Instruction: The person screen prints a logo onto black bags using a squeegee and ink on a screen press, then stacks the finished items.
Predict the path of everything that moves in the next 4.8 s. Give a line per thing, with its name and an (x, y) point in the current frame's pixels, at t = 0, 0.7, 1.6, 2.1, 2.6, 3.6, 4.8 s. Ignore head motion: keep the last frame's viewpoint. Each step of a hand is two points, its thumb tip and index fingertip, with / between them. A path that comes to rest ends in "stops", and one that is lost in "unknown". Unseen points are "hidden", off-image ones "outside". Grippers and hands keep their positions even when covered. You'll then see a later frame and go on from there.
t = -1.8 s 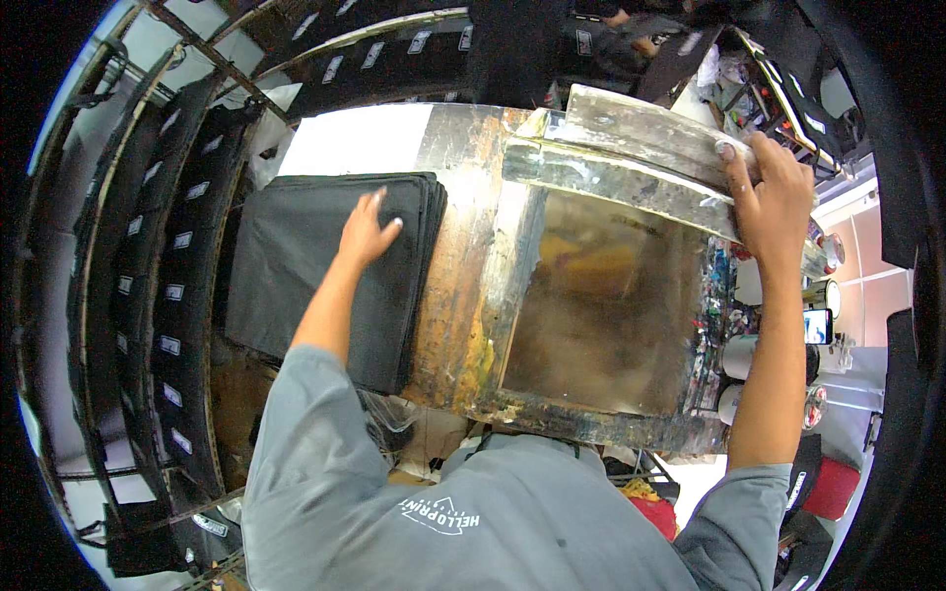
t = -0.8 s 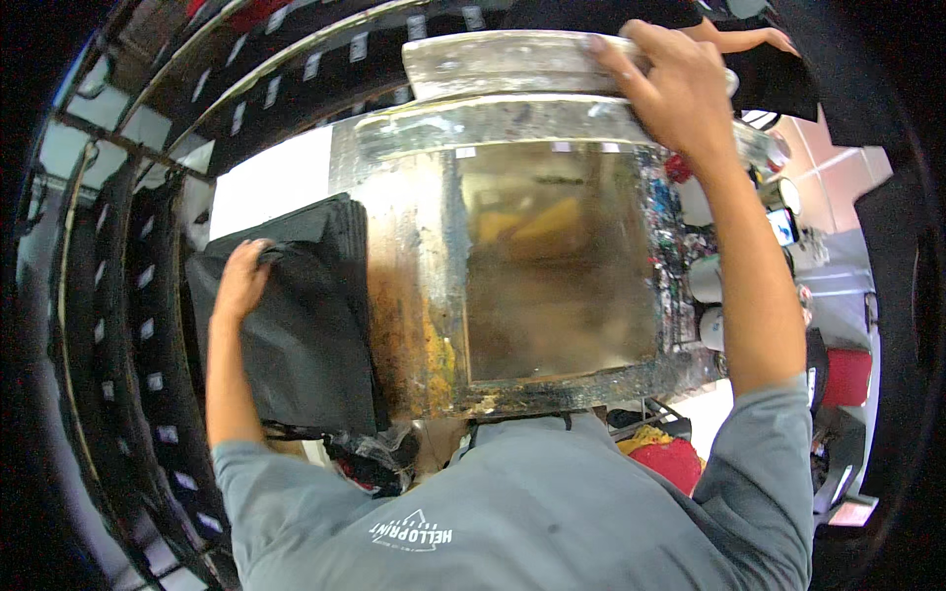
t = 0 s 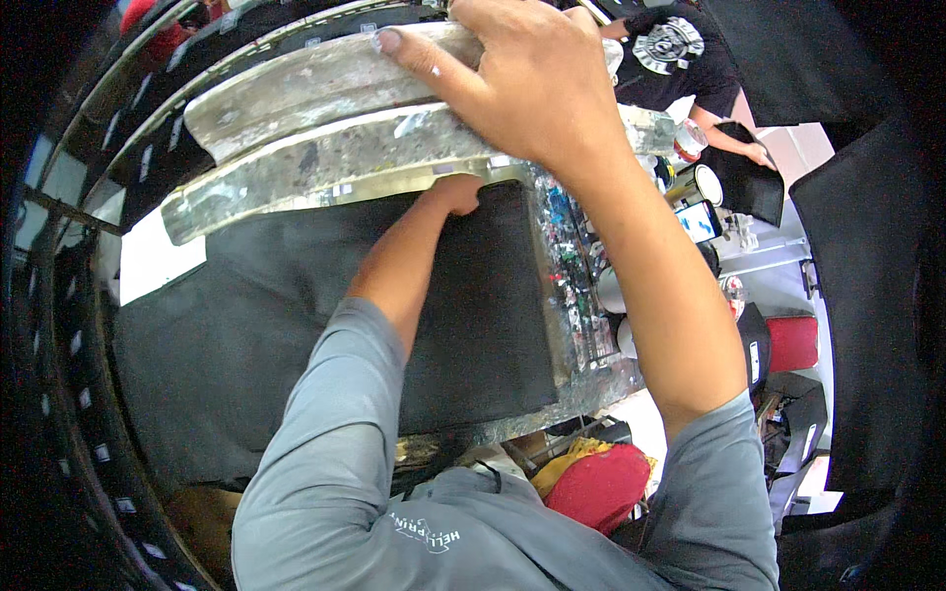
black tote bag: (406, 318) (418, 304) (427, 299) (429, 301) (425, 295) stops
ink-stained squeegee: (392, 77) (370, 55) (354, 34) (346, 30) (347, 34) (429, 312) (407, 202)
screen printing frame: (414, 145) (388, 119) (370, 98) (335, 96) (345, 101) (417, 243) (417, 244)
left hand: (469, 199)/(476, 189) (342, 235)/(327, 206) (365, 208)/(348, 200) (332, 211)/(327, 203) (333, 206)/(322, 190) (317, 385)/(364, 369) (375, 218)/(349, 212)
right hand: (393, 40)/(482, 54) (381, 12)/(471, 33) outside/(459, 19) outside/(486, 19) outside/(473, 17) (475, 317)/(464, 289) (462, 206)/(461, 188)

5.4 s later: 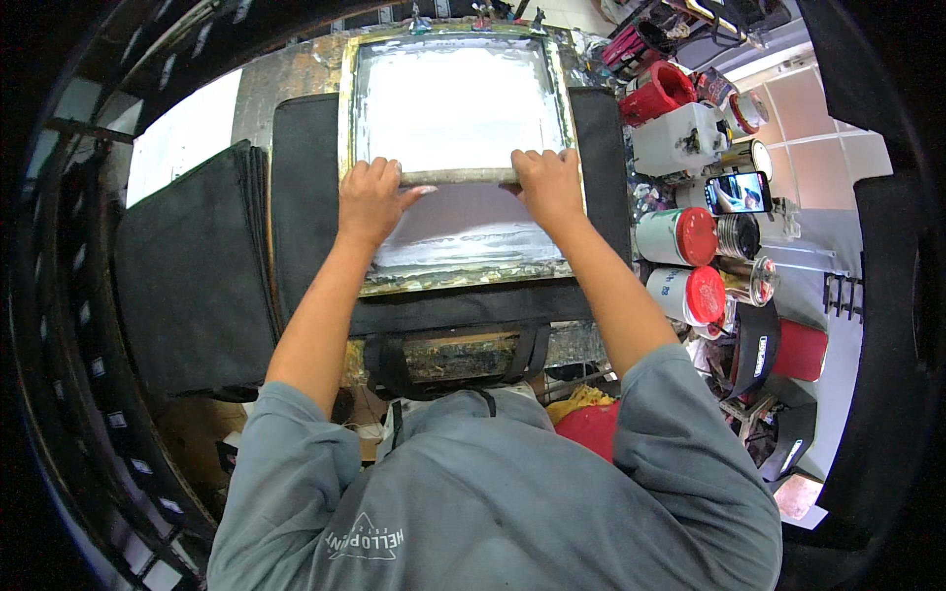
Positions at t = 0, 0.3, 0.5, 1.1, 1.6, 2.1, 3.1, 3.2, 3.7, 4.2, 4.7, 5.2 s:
ink-stained squeegee: (461, 176) (463, 228) (463, 239) (466, 262) (465, 264) (465, 260) (462, 224) (462, 232) (461, 260) (460, 265) (460, 262) (463, 256)
left hand: (422, 191)/(392, 181) (424, 242)/(395, 231) (423, 254)/(399, 241) (423, 280)/(402, 256) (423, 285)/(403, 256) (426, 280)/(404, 255) (380, 315)/(331, 260) (384, 318)/(341, 265) (379, 315)/(345, 272) (363, 302)/(345, 274) (355, 302)/(339, 271) (349, 295)/(332, 263)
right hand: (516, 186)/(521, 169) (527, 232)/(526, 218) (528, 242)/(525, 223) (523, 274)/(523, 248) (522, 278)/(523, 250) (527, 276)/(525, 248) (514, 231)/(508, 206) (501, 239)/(497, 216) (497, 263)/(485, 238) (490, 279)/(481, 251) (492, 276)/(484, 245) (498, 274)/(488, 237)

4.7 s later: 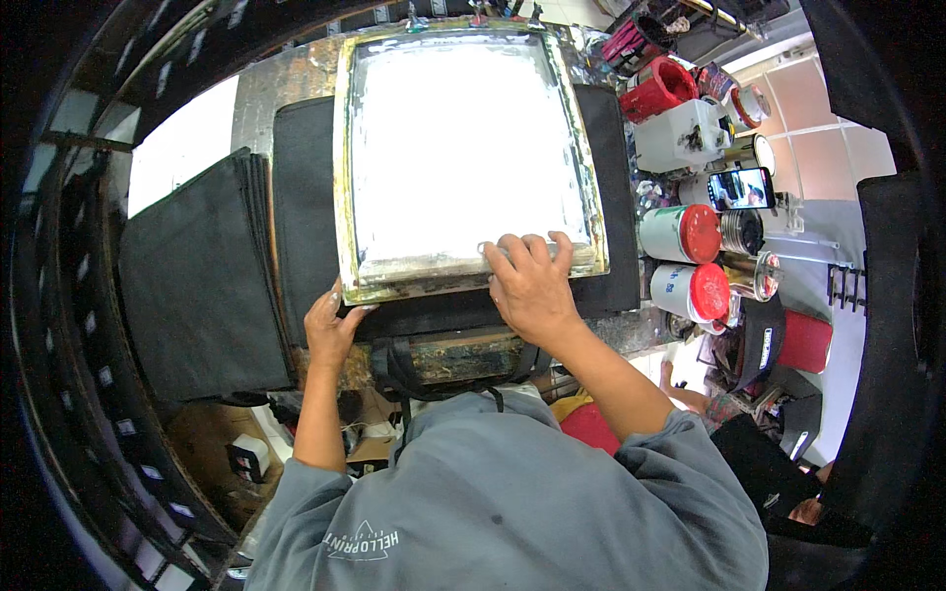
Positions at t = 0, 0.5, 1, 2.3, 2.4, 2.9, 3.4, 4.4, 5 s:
ink-stained squeegee: (464, 266) (467, 260) (468, 256) (467, 237) (467, 231) (463, 221) (460, 154) hidden (428, 82)
screen printing frame: (464, 155) (464, 151) (467, 150) (462, 139) (463, 133) (460, 129) (456, 110) (471, 51) (464, 57)
left hand: (361, 306)/(343, 276) (355, 300)/(336, 269) (349, 295)/(331, 267) (338, 283)/(314, 253) (336, 282)/(311, 251) (333, 278)/(300, 245) (303, 245)/(239, 212) (348, 342)/(361, 337) (345, 308)/(363, 313)
right hand: (497, 278)/(488, 249) (503, 277)/(492, 241) (502, 270)/(496, 239) (516, 253)/(505, 210) (517, 249)/(506, 204) (518, 238)/(509, 191) (517, 175)/(531, 127) outside outside

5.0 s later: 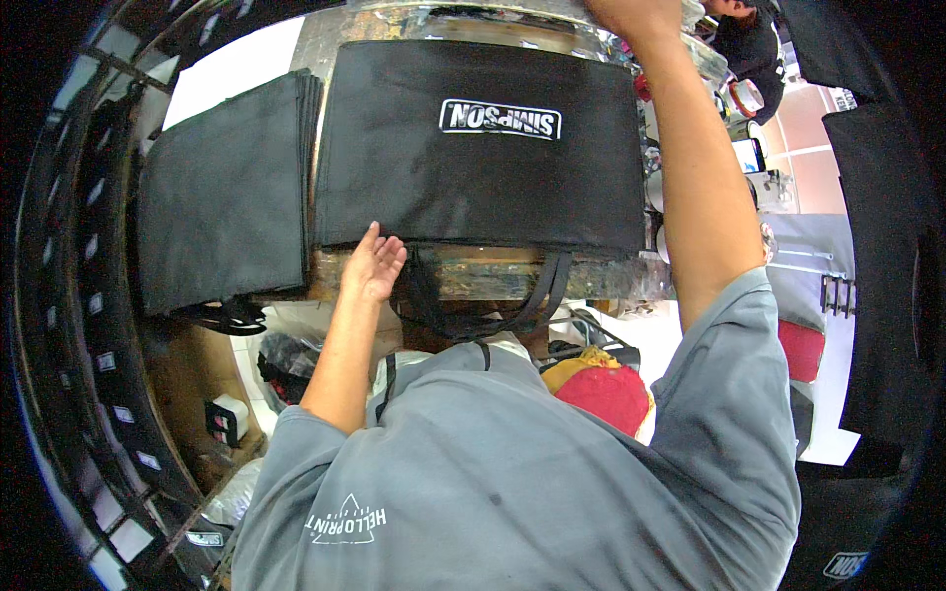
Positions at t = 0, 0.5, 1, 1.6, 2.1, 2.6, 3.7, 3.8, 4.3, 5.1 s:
ink-stained squeegee: (510, 4) outside outside outside outside outside outside outside outside outside
screen printing frame: (517, 21) (532, 20) (530, 16) outside (544, 2) (539, 7) (548, 12) (550, 9) (550, 8) outside
left hand: (372, 222)/(384, 237) (401, 164)/(421, 175) (419, 96)/(446, 106) (464, 216)/(451, 213) (484, 230)/(479, 235) (489, 244)/(484, 236) (523, 141)/(515, 124) (512, 149)/(508, 127) (505, 164)/(500, 141) (511, 220)/(515, 205)

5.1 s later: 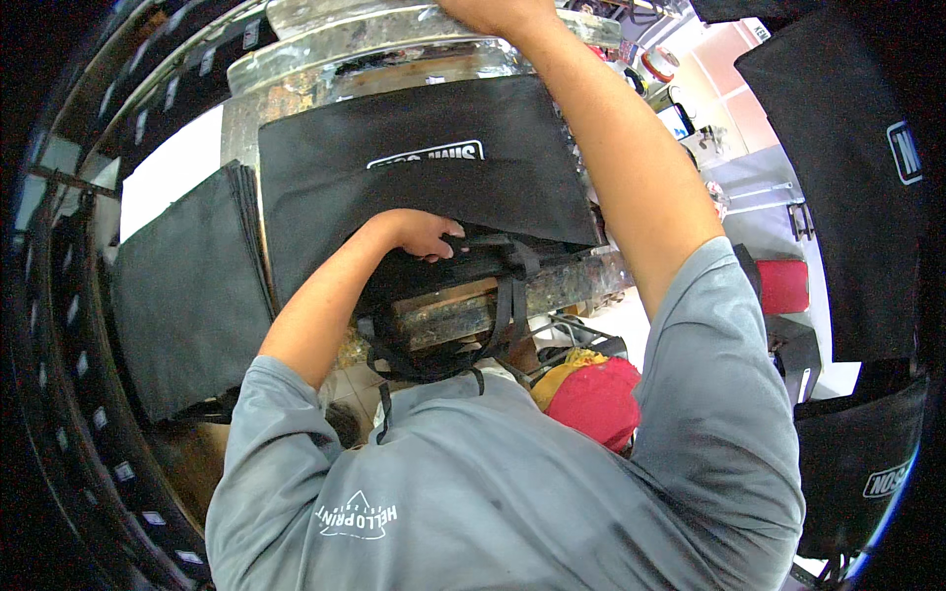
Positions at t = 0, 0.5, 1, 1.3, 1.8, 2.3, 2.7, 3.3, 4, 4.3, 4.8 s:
ink-stained squeegee: (406, 7) outside outside outside outside outside outside outside (408, 7) outside outside
screen printing frame: (417, 41) (417, 32) (417, 27) (417, 24) (410, 29) (419, 33) (423, 28) (419, 22) (425, 33) (420, 27) (425, 35)
left hand: (455, 260)/(457, 242) (469, 232)/(461, 247) (459, 243)/(450, 209) (463, 224)/(450, 194) (465, 223)/(460, 197) (461, 246)/(475, 250) (403, 185)/(410, 174) (381, 237)/(394, 235) (389, 280)/(381, 305) (369, 295)/(394, 321) (396, 375)/(404, 371)

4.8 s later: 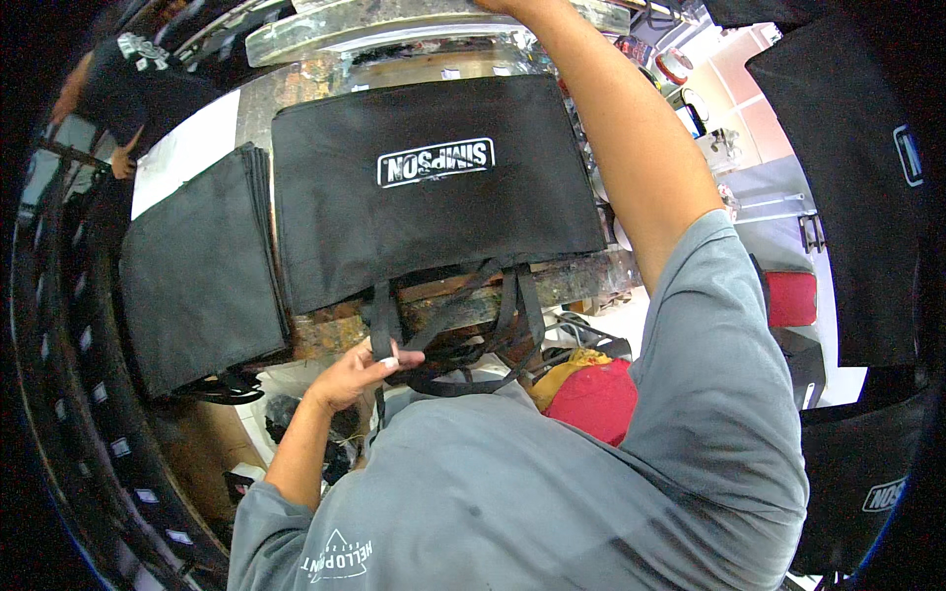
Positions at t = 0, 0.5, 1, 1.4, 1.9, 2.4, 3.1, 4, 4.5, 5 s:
ink-stained squeegee: outside outside outside outside (434, 76) (440, 210) (447, 230) stops
screen printing frame: (435, 22) (432, 27) (429, 33) (423, 34) (432, 84) (431, 130) (426, 139) stops
left hand: (394, 359)/(402, 356) (403, 381)/(374, 397) (483, 261)/(471, 225) unknown
right hand: outside outside outside outside (424, 82)/(473, 59) (482, 231)/(466, 201) (483, 238)/(464, 211) stops

